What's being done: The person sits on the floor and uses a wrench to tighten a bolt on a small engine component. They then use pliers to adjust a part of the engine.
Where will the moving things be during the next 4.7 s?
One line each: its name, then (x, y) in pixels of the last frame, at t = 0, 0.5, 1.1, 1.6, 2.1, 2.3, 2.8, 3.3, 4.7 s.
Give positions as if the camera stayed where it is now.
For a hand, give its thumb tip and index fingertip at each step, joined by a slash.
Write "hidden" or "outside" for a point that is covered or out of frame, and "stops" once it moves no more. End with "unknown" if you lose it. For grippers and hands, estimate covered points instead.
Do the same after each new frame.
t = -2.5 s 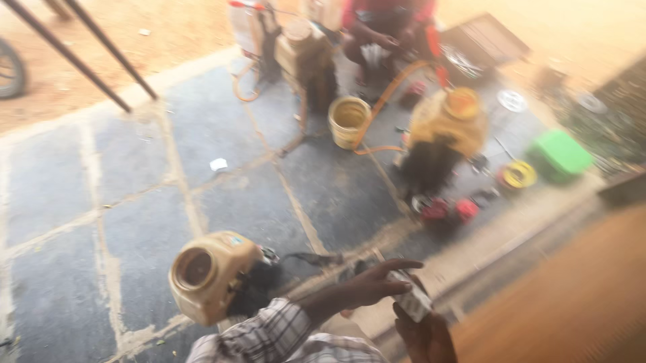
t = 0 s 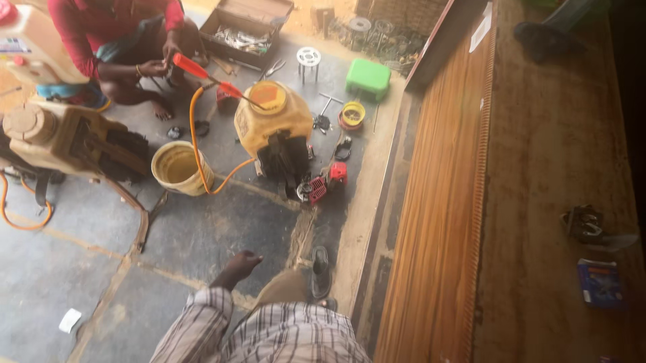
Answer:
small white printed cardboard box: hidden hidden (474, 229) (402, 88) outside outside outside outside (298, 94)
left hand: (265, 256)/(255, 258) (303, 244)/(287, 250) (344, 181)/(340, 183) (398, 59)/(407, 77) outside outside outside outside (301, 87)/(300, 101)
right hand: (499, 352)/(497, 336) (487, 349)/(478, 333) (469, 190)/(461, 187) (423, 69)/(419, 68) outside outside outside outside (291, 73)/(296, 92)

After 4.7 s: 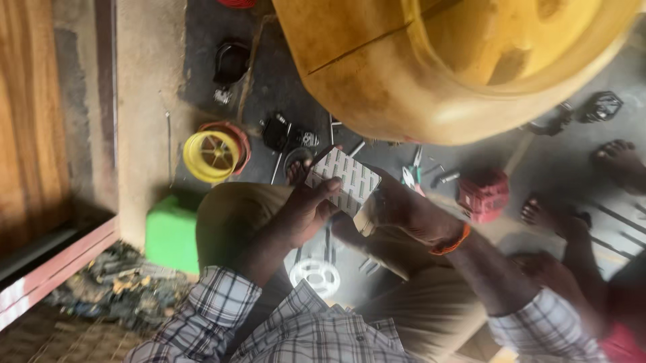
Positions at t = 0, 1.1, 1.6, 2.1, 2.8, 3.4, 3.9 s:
small white printed cardboard box: (344, 182) (357, 189) (113, 96) (199, 32) stops
shiny new carburetor: hidden hidden (364, 231) (403, 218) (372, 182) (368, 177) (367, 179)
pliers with pink and green handles: (413, 173) (413, 173) (413, 173) (413, 173) (413, 173) (414, 171) (383, 213)
left hand: (335, 185)/(338, 153) (366, 336)/(354, 323) (148, 119)/(54, 86) (384, 205)/(392, 195) (382, 197)/(383, 173) (378, 186)/(378, 166) (370, 188)/(369, 168)
right hand: (371, 224)/(351, 168) (393, 227)/(370, 217) (372, 245)/(369, 220) (388, 230)/(405, 218) (411, 184)/(425, 182) (416, 176)/(416, 170) (364, 234)/(362, 212)

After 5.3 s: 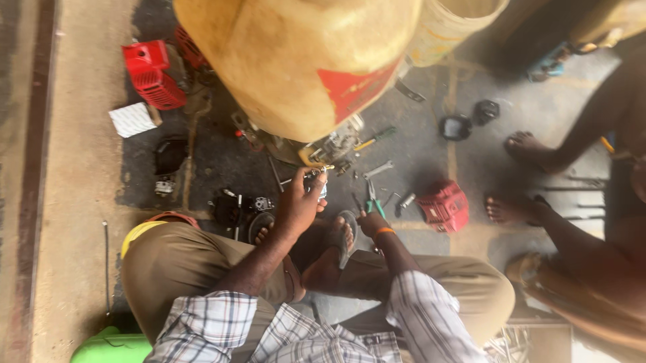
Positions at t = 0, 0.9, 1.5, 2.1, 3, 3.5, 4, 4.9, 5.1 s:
shiny new carburetor: (316, 183) (336, 197) (337, 197) (335, 199) (331, 197) (291, 170) (199, 148) (141, 151) outside
left hand: (326, 180)/(321, 178) (340, 195)/(346, 182) (344, 198)/(347, 185) (340, 197)/(343, 186) (338, 195)/(341, 184) (297, 163)/(297, 158) (181, 136)/(191, 131) (102, 147)/(121, 136) outside
right hand: (359, 216)/(365, 226) (362, 191)/(355, 193) (362, 191)/(357, 189) (358, 193)/(356, 193) (352, 187)/(352, 193) (343, 200)/(352, 200) (302, 209)/(306, 204) (322, 213)/(325, 206) (384, 189)/(380, 187)

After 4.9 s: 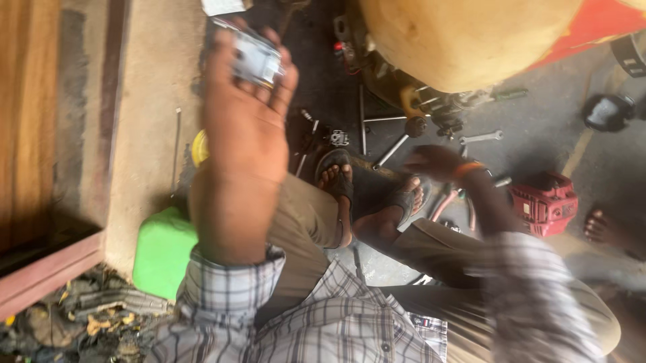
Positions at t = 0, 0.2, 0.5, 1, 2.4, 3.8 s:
shiny new carburetor: (252, 56) (45, 69) (182, 126) (181, 111) (333, 91) (281, 107)
left hand: (209, 42)/(230, 27) (6, 77)/(35, 44) (142, 98)/(166, 103) (164, 97)/(180, 100) (315, 46)/(332, 56) (289, 116)/(279, 111)
right hand: (405, 168)/(408, 160) (497, 168)/(491, 164) (546, 195)/(545, 173) (527, 198)/(524, 187) (529, 197)/(544, 183) (520, 197)/(535, 174)

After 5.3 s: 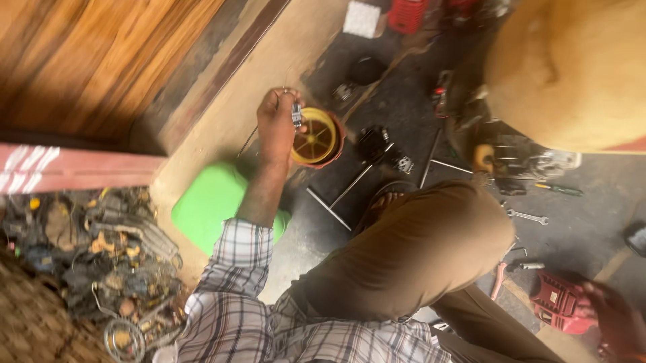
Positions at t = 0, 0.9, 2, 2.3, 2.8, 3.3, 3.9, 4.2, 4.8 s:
shiny new carburetor: (296, 114) (263, 154) (348, 25) (446, 54) (469, 62) (516, 98) (533, 231) (527, 224) (519, 231)
yellow starter pulley: (314, 135) (270, 111) (336, 124) stops
dark used carburetor: (479, 292) (479, 292) (479, 292) (479, 292) (479, 292) (466, 295) (573, 226) (555, 215) (542, 213)
left hand: (293, 89)/(299, 92) (269, 136)/(270, 145) (336, 18)/(347, 30) (441, 28)/(448, 43) (464, 34)/(471, 48) (522, 51)/(527, 61) (548, 247)/(541, 217) (538, 234)/(530, 210) (534, 232)/(499, 225)
right hand: (585, 281)/(586, 276) (583, 289)/(579, 279) (589, 279)/(603, 264) (598, 285)/(614, 271) (566, 284)/(577, 278) (468, 284)/(467, 286) (584, 227)/(571, 236) (562, 216)/(546, 240) (578, 230)/(560, 225)

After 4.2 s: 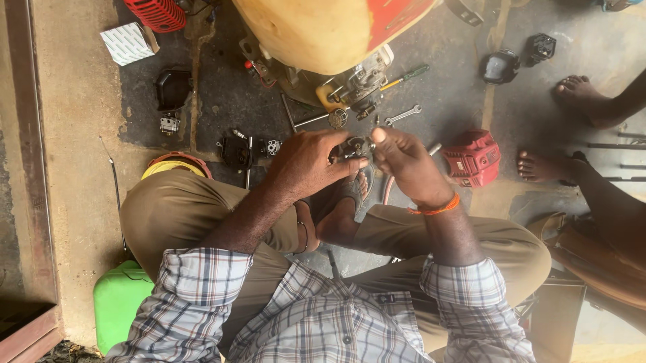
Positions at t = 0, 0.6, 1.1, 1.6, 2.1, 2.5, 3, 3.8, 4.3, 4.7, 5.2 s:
shiny new carburetor: (354, 161) (359, 166) (357, 173) (355, 173) (353, 172) (351, 172) (345, 158) (332, 129) (349, 134) (356, 143) (354, 142)
dark used carburetor: (356, 147) (356, 146) (355, 151) (353, 153) (352, 153) (349, 152) (257, 119) (270, 119) stops
small metal adjuster screw: hidden (374, 139) (373, 146) (370, 147) (368, 148) (368, 145) (371, 133) (384, 130) (390, 123) (377, 126) (371, 131)
left hand: (364, 167)/(352, 145) (365, 163)/(348, 169) (365, 168)/(359, 160) (365, 169)/(356, 162) (362, 168)/(351, 171) (362, 166)/(347, 166) (272, 120)/(252, 122) (336, 118)/(350, 104) (345, 124)/(358, 112) (359, 134)/(368, 123) (363, 143)/(366, 127)
right hand: (376, 134)/(382, 160) (392, 139)/(383, 140) (383, 143)/(377, 150) (386, 142)/(377, 152) (381, 145)/(377, 152) (380, 150)/(377, 145) (369, 137)/(371, 136) (393, 140)/(391, 127) (393, 135)/(399, 124) (381, 135)/(388, 123) (381, 132)/(382, 136)

